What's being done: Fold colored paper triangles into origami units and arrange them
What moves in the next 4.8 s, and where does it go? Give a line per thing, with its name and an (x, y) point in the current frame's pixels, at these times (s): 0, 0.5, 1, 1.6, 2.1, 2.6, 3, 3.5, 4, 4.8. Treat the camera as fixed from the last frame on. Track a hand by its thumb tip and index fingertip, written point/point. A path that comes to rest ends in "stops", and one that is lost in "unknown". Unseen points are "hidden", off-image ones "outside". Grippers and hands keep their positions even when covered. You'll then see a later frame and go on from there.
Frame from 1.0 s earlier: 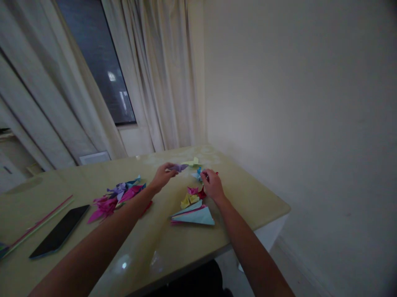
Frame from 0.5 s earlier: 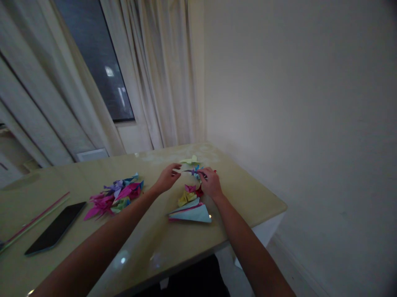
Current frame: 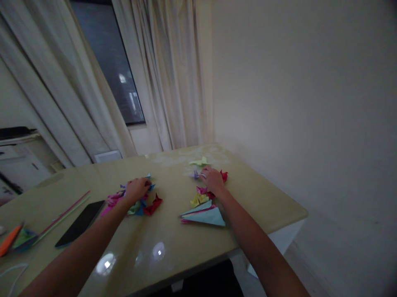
blue paper flower: hidden (173, 173) (192, 181) (215, 191) (212, 193) stops
red paper flower: (153, 205) (153, 205) (153, 205) (157, 201) (183, 198) (185, 201) stops
magenta paper crane: hidden hidden hidden hidden hidden hidden hidden (182, 182) (207, 193) (202, 164)
pale blue paper crane: hidden hidden hidden hidden hidden hidden hidden (149, 184) (149, 184) (157, 174)
left hand: (148, 185)/(150, 185) (173, 172)/(174, 173) (202, 193)/(204, 184) (159, 202)/(156, 196) (176, 195)/(180, 193) (183, 191)/(190, 189) (142, 192)/(141, 188) (180, 185)/(180, 178) (205, 198)/(206, 190) (165, 176)/(164, 173)
right hand: (201, 173)/(200, 175) (194, 175)/(193, 173) (218, 174)/(218, 175) (218, 191)/(217, 191) (216, 194)/(213, 191) (209, 193)/(206, 188) (209, 190)/(207, 185) (210, 187)/(209, 183) (222, 192)/(208, 183) (211, 166)/(209, 169)

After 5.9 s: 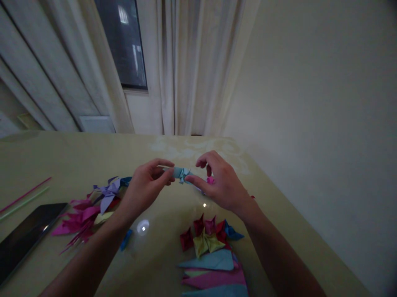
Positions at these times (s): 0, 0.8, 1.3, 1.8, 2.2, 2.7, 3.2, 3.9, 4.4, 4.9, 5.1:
pale blue paper crane: (182, 175) (193, 184) (189, 184) (189, 184) (189, 184) (189, 189) stops
magenta paper flower: (136, 205) (140, 204) (168, 193) (177, 199) (172, 228) (165, 234) stops
pale blue paper flower: hidden (139, 174) (139, 174) (147, 180) (152, 184) (161, 192) (182, 194) (179, 219) (175, 221) stops
blue paper crane: (126, 181) (126, 181) (126, 181) (126, 181) (126, 181) (126, 181) (126, 181) (134, 182) (171, 189) (191, 170) (195, 171)
lavender paper flower: (109, 192) (109, 192) (109, 192) (109, 192) (109, 192) (109, 192) (109, 192) hidden hidden hidden (128, 195)
left hand: (178, 170)/(175, 167) (137, 199)/(143, 196) (173, 189)/(173, 193) (146, 175)/(149, 169) (139, 182)/(144, 183) (157, 190)/(164, 188) (184, 190)/(184, 185) (133, 186)/(136, 185) (173, 183)/(171, 185) (148, 182)/(150, 177) (126, 194)/(129, 191)
right hand: (185, 178)/(193, 170) (193, 181)/(193, 181) (177, 186)/(178, 178) (183, 199)/(180, 199) (186, 224)/(182, 224) (192, 177)/(190, 179) (183, 187)/(180, 182) (190, 216)/(186, 218) (176, 184)/(177, 178) (196, 165)/(194, 165) (200, 166)/(198, 166)

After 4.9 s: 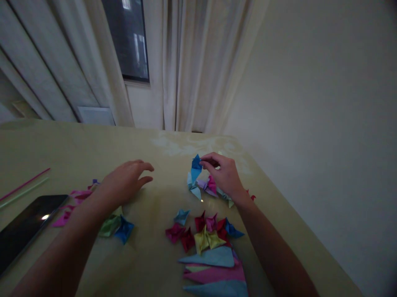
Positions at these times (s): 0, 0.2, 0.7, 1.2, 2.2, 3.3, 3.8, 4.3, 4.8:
blue paper crane: (196, 167) (199, 168) (200, 170) (199, 177) hidden (197, 176) stops
lavender paper flower: hidden (130, 189) (135, 182) (136, 195) (184, 193) (192, 203) (194, 205) (194, 215) (194, 215)
lavender paper crane: (102, 182) (102, 182) (102, 182) (102, 182) (102, 182) hidden (134, 175) (161, 175) (179, 172)
left hand: (151, 177)/(153, 172) (127, 189)/(130, 185) (136, 185)/(136, 186) (146, 179)/(143, 182) (183, 183)/(181, 184) (113, 187)/(115, 183) (139, 178)/(140, 173) (165, 173)/(167, 174) (177, 176)/(180, 163)
right hand: (201, 163)/(199, 162) (203, 164)/(201, 163) (204, 169)/(202, 169) (204, 173)/(202, 172) (182, 186)/(182, 181) (198, 197)/(195, 198) (202, 198)/(199, 201) (189, 188)/(187, 187) (187, 170)/(187, 174)

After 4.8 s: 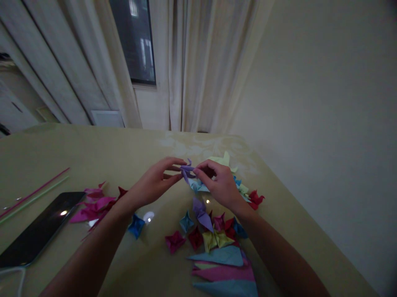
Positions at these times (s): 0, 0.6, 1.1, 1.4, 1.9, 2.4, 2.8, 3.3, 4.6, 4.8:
lavender paper crane: (187, 171) (192, 170) (194, 176) stops
red paper flower: (123, 193) (123, 193) (129, 194) (144, 189) (184, 183) (240, 233) (267, 241) (263, 248) (273, 287) (275, 296)
blue paper flower: (136, 226) (136, 226) (136, 226) (136, 226) (136, 226) (135, 219) (134, 215) (134, 220) (251, 239) (272, 229)
light green paper flower: (122, 221) (122, 221) (122, 221) (122, 221) (122, 221) hidden hidden hidden (127, 229) (135, 239)
left hand: (185, 176)/(188, 163) (188, 173)/(192, 158) (125, 197)/(127, 194) (148, 185)/(144, 191) (182, 177)/(181, 179) (178, 215)/(182, 197) (133, 227)/(141, 219) (138, 233)/(148, 206) (136, 223)/(141, 207) (130, 213)/(139, 204)
right hand: (195, 169)/(195, 173) (196, 171)/(194, 168) (198, 174)/(196, 174) (201, 172)/(198, 169) (184, 191)/(182, 180) (229, 204)/(224, 203) (257, 225)/(251, 220) (254, 231)/(248, 224) (261, 244)/(255, 235) (274, 234)/(269, 230)

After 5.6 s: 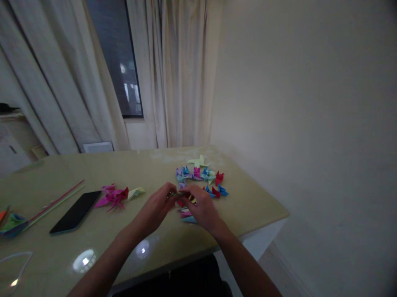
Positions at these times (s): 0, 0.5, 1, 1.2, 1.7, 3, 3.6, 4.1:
light green paper flower: (181, 195) (231, 192) hidden hidden hidden (228, 188) stops
pale yellow paper crane: (136, 193) (142, 192) (147, 188) (151, 189) (171, 181) hidden hidden hidden
magenta paper crane: (116, 198) (116, 198) (116, 198) (116, 198) hidden (143, 189) (223, 166) (225, 177)
left hand: (178, 197)/(178, 197) (142, 193)/(142, 187) (151, 189)/(152, 182) (153, 191)/(156, 184) (137, 187)/(137, 182) (147, 185)/(152, 186) (140, 195)/(143, 194) (144, 191)/(144, 191)
right hand: (180, 196)/(177, 194) (231, 189)/(231, 191) (208, 187)/(205, 185) (164, 193)/(160, 186) (183, 176)/(181, 177) (149, 191)/(149, 191) (224, 168)/(224, 170) (233, 179)/(232, 181)

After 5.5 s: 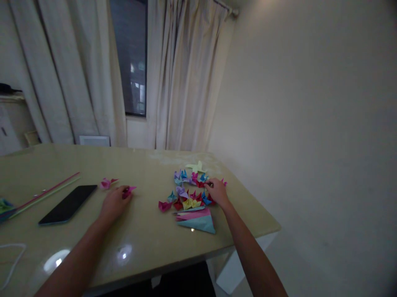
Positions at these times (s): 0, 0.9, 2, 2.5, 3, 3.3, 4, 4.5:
red paper crane: (206, 184) (214, 186) stops
magenta paper crane: (128, 191) (148, 186) (153, 193) (198, 177) (234, 186) (231, 188) stops
pink paper crane: (109, 183) (109, 183) (109, 183) (106, 183) (122, 185) (131, 186) (143, 193) (150, 186)
left hand: (132, 192)/(131, 190) (151, 191)/(146, 185) (154, 192)/(153, 192) (121, 187)/(118, 181) unknown
right hand: (205, 184)/(204, 184) (149, 187)/(150, 185) (155, 188)/(153, 187) (203, 173)/(201, 172) (238, 186)/(235, 184) (234, 187)/(232, 186) (236, 189)/(235, 188) (238, 187)/(238, 187)

